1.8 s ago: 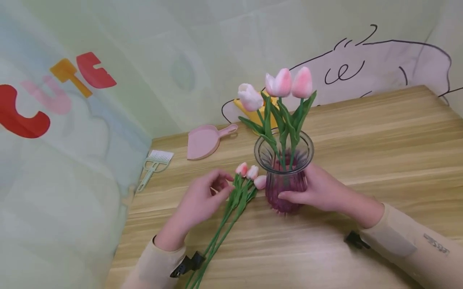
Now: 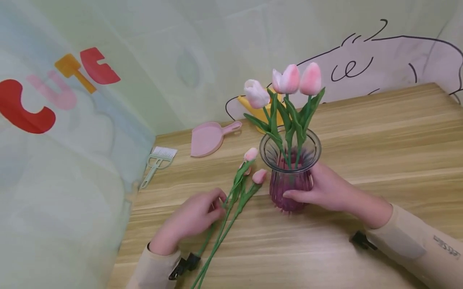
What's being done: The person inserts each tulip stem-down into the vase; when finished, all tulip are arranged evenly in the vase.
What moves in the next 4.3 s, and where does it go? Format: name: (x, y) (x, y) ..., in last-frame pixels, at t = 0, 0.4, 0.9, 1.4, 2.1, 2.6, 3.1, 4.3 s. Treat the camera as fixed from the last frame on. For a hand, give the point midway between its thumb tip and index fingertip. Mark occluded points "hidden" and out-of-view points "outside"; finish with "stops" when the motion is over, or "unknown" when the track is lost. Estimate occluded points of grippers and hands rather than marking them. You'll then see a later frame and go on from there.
pink tulip with green stem: (232, 193) (228, 183) (219, 169) (209, 150) (138, 86) (133, 94) (210, 106) (238, 123)
left hand: (218, 205) (216, 196) (211, 185) (207, 172) (177, 116) (183, 112) (233, 130) (253, 141)

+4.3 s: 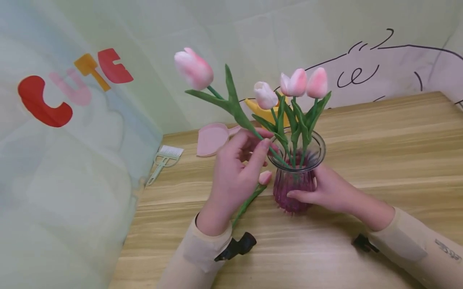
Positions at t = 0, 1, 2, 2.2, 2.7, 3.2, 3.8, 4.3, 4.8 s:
pink tulip with green stem: (246, 123) (274, 155) stops
pink tulip with green stem: (241, 199) (241, 199) (241, 199) (241, 199) (241, 199) (241, 199) (237, 191) stops
left hand: (260, 140) (258, 144) (257, 149) (247, 152) (234, 188) (227, 206) (224, 209) (222, 209) (221, 207)

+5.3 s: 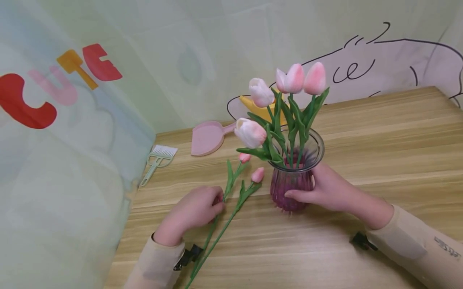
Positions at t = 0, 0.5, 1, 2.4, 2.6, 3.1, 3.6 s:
pink tulip with green stem: (226, 193) (221, 185) (214, 178) hidden (198, 160) (172, 120) hidden
left hand: (215, 204) (212, 197) (208, 189) (207, 176) (210, 168) (204, 137) unknown

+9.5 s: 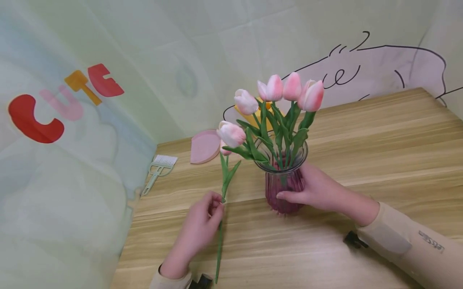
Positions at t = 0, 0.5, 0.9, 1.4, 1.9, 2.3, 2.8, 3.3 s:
pink tulip with green stem: (224, 193) (208, 176) (156, 170) (159, 152) (164, 127) (257, 130) (277, 137) hidden
left hand: (216, 203) (205, 191) (182, 183) unknown

